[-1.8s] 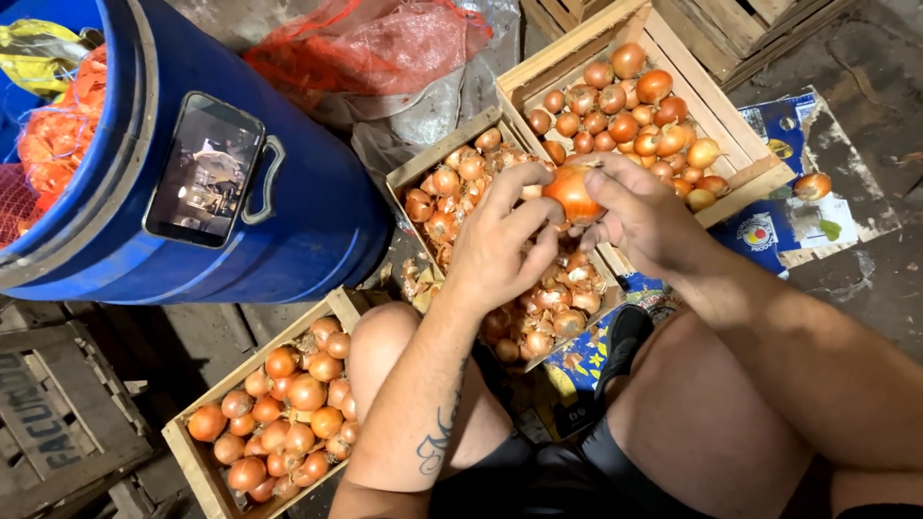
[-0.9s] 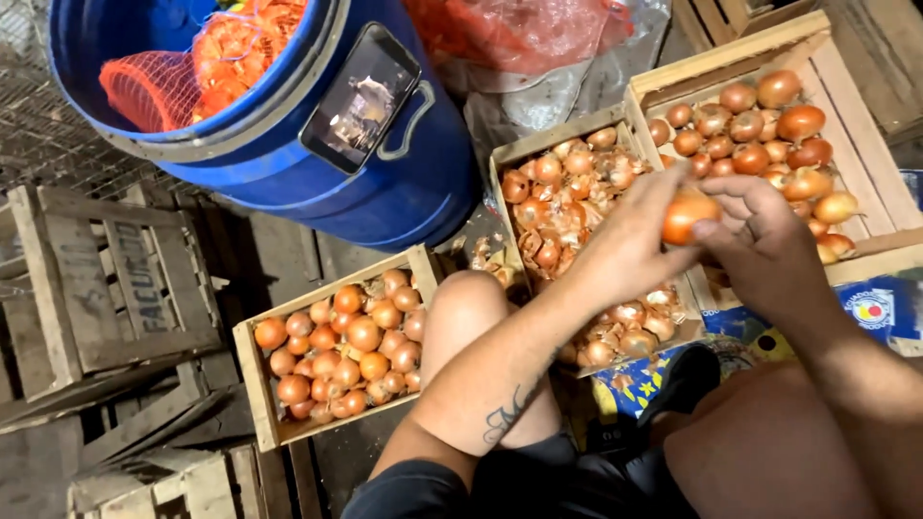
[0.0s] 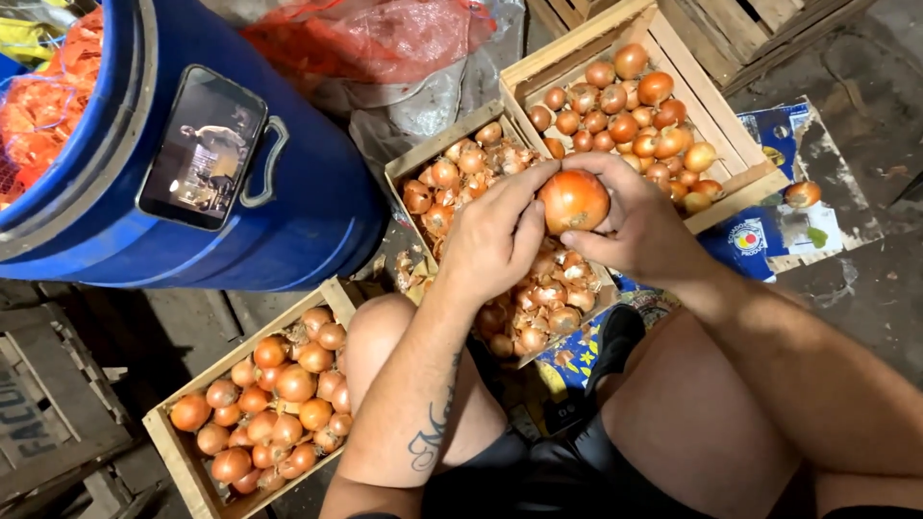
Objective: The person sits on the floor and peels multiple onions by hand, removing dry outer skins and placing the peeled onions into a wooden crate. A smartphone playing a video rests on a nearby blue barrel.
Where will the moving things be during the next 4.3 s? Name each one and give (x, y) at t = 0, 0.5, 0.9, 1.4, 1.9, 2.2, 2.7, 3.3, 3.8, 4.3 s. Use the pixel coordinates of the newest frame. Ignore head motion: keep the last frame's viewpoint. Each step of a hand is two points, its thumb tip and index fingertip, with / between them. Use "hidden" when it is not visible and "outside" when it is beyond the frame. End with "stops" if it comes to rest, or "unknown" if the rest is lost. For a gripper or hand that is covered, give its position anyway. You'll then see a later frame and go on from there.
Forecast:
large orange-brown onion: (574, 202) (578, 204) (578, 201) (575, 205) (573, 206) (568, 204) (595, 204) (591, 206) (587, 208) hidden
left hand: (534, 211)/(556, 169) (560, 225)/(562, 173) (560, 219)/(573, 201) (536, 196)/(537, 199) (509, 179)/(518, 184) (527, 187)/(532, 202) (484, 164)/(497, 167) (460, 157)/(449, 143) (501, 157)/(487, 126) (545, 228)/(555, 218)
right hand: (574, 241)/(573, 162) (572, 241)/(569, 170) (570, 241)/(563, 176) (569, 241)/(561, 178) (569, 247)/(561, 175) (568, 247)/(558, 177) (591, 221)/(570, 168) (590, 195)/(595, 192) (445, 321)/(449, 308) (533, 203)/(539, 225)

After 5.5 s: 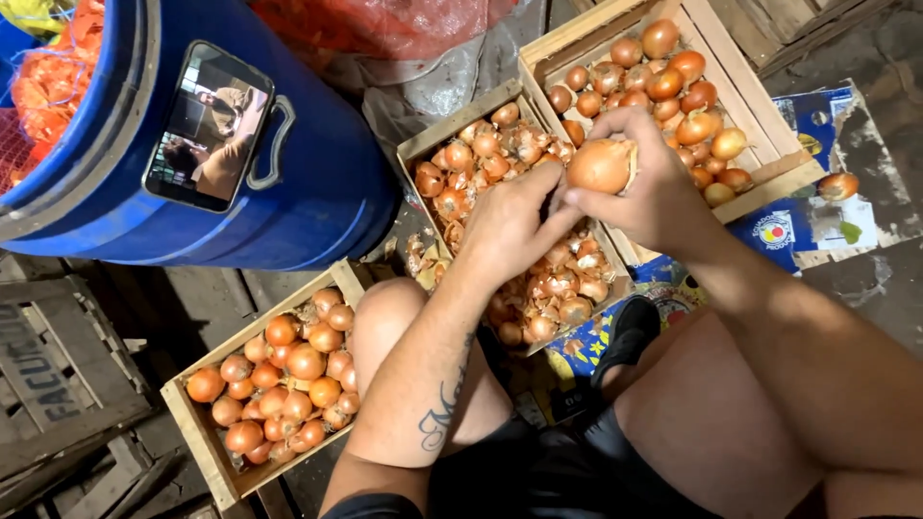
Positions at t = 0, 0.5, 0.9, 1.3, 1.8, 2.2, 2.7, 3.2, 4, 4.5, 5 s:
small reddish-orange onion: (601, 167) (612, 183) (595, 190) (586, 176) (569, 176) (563, 180) (564, 200) (561, 226) hidden hidden hidden
left hand: (580, 212)/(558, 203) (604, 223)/(582, 169) (607, 228)/(585, 164) (605, 204)/(574, 173) (578, 195)/(560, 154) (575, 196)/(549, 144) (558, 171)/(571, 150) (573, 197)/(573, 199) (560, 185)/(531, 133) (547, 221)/(535, 184) (541, 245)/(529, 190)
right hand: (571, 195)/(596, 130) (607, 147)/(589, 151) (581, 187)/(578, 148) (581, 151)/(561, 135) (593, 169)/(576, 147) (599, 159)/(598, 150) (585, 186)/(581, 148) (577, 176)/(589, 190) (600, 167)/(611, 172) (558, 302)/(556, 293) (532, 185)/(524, 210)

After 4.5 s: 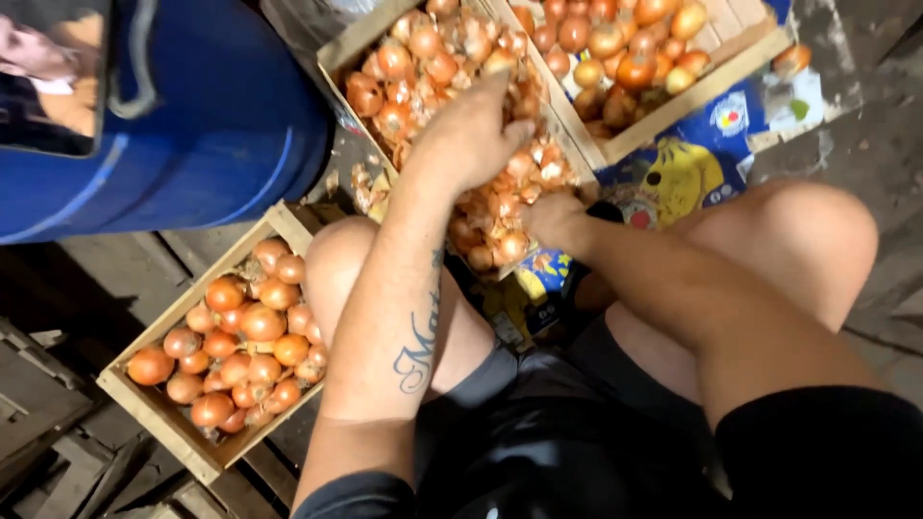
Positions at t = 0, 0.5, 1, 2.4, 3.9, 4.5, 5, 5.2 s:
golden yellow onion: hidden (503, 119) (459, 87) (527, 71) (538, 62) (552, 54) stops
left hand: (520, 130)/(501, 87) (515, 161)/(494, 96) (461, 37)/(465, 56) (551, 80)/(521, 51) (551, 91)/(542, 19) (520, 50)/(528, 9) (509, 36)/(493, 53) (478, 35)/(464, 52)
right hand: (536, 224)/(533, 215) (497, 90)/(491, 123) (480, 149)/(493, 123) (542, 5)/(520, 41) (536, 107)/(531, 28) (545, 99)/(541, 19) stops

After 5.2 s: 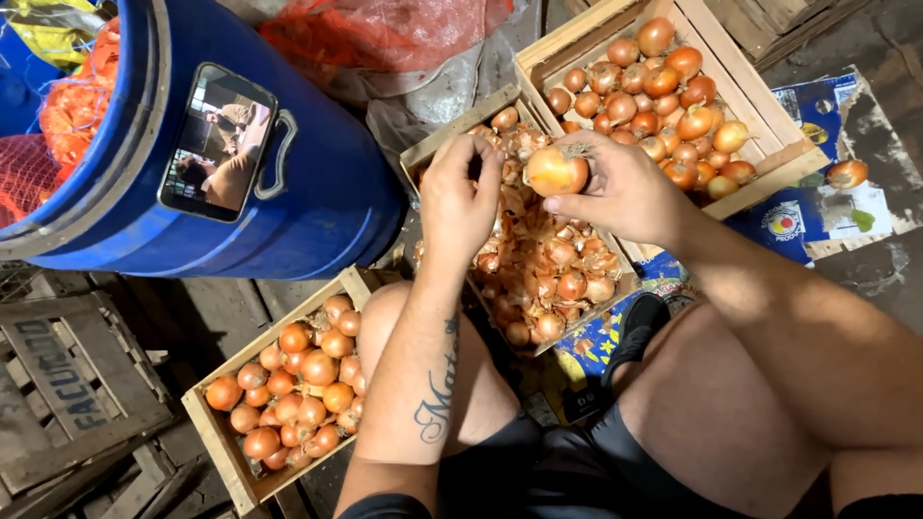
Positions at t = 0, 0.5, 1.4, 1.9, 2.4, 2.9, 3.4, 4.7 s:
golden yellow onion: (557, 172) (554, 184) (554, 179) (558, 173) (562, 174) (563, 182) (575, 186) (577, 209)
left hand: (502, 157)/(492, 167) (554, 196)/(547, 161) (501, 174)/(501, 174) (553, 195)/(541, 154) (533, 184)/(532, 175) (512, 171)/(508, 168) (528, 177)/(529, 165) (556, 219)/(549, 177)
right hand: (554, 203)/(551, 147) (552, 225)/(538, 153) (556, 206)/(541, 151) (555, 213)/(562, 142) (555, 218)/(564, 148) (561, 216)/(562, 151) (597, 193)/(552, 155) (573, 181)/(568, 192)

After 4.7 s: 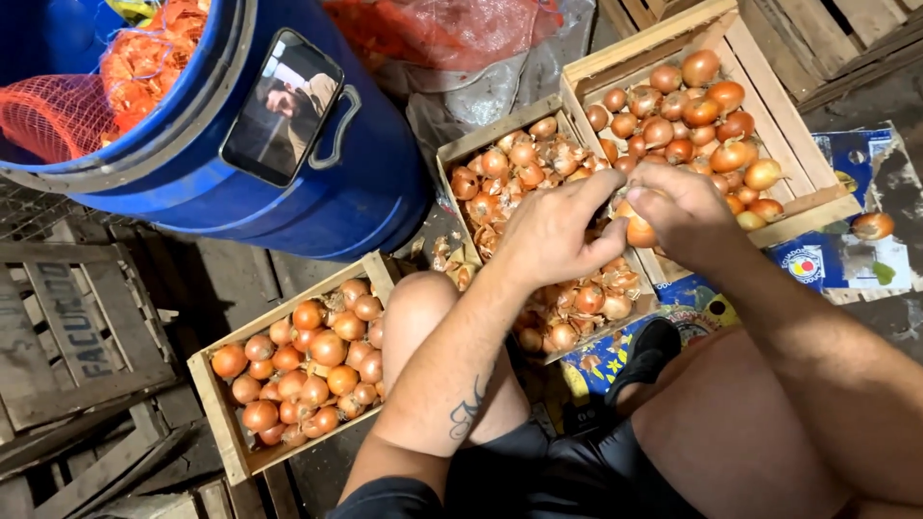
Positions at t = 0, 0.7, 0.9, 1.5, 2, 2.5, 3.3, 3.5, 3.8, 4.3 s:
golden yellow onion: (636, 222) (654, 206) (649, 207) (633, 201) (630, 199) (625, 190) (627, 197) stops
left hand: (621, 227)/(619, 185) (630, 211)/(636, 192) (625, 208)/(630, 195) (606, 190)/(598, 193) (545, 162)/(549, 163) (593, 181)/(605, 161) (601, 199)/(621, 169) (601, 192)/(618, 173) (590, 186)/(613, 178) (600, 190)/(617, 179)
right hand: (632, 195)/(624, 204) (667, 165)/(635, 173) (670, 160)/(633, 174) (606, 237)/(611, 171) (618, 237)/(627, 172) (635, 209)/(627, 156) (624, 218)/(619, 158) (615, 230)/(614, 170) (614, 236)/(616, 176) (617, 236)/(623, 174)

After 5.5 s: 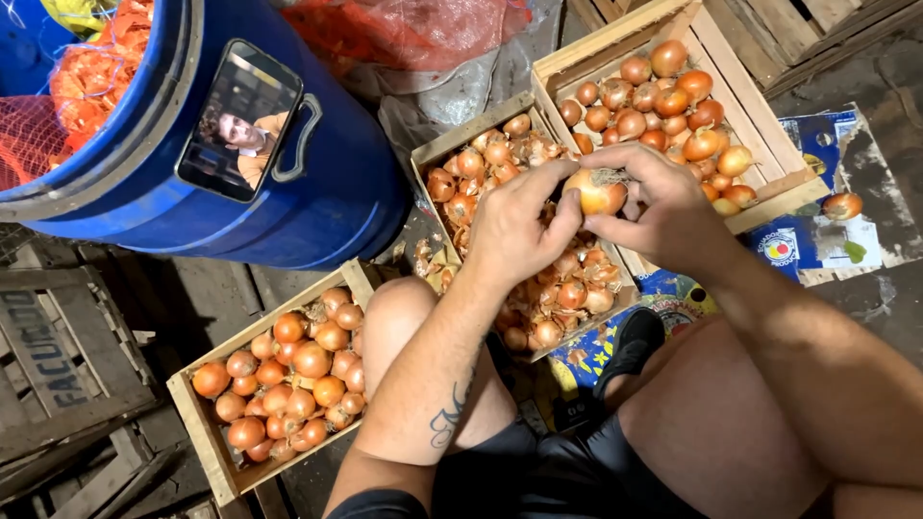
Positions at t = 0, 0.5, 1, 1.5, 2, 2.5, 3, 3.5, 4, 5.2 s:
left hand: (572, 197)/(575, 173) (572, 199)/(573, 179) (564, 189)/(562, 186) (567, 196)/(561, 192) (524, 174)/(520, 173) (574, 203)/(572, 173) (564, 201)/(567, 177) (562, 197)/(565, 178) (568, 198)/(567, 176) (550, 186)/(550, 175)
right hand: (589, 227)/(586, 162) (586, 222)/(579, 168) (588, 210)/(587, 161) (590, 210)/(596, 160) (590, 222)/(605, 168) (587, 228)/(605, 167) (596, 233)/(598, 176) (597, 234)/(598, 174) (599, 230)/(604, 170) (593, 220)/(612, 159)

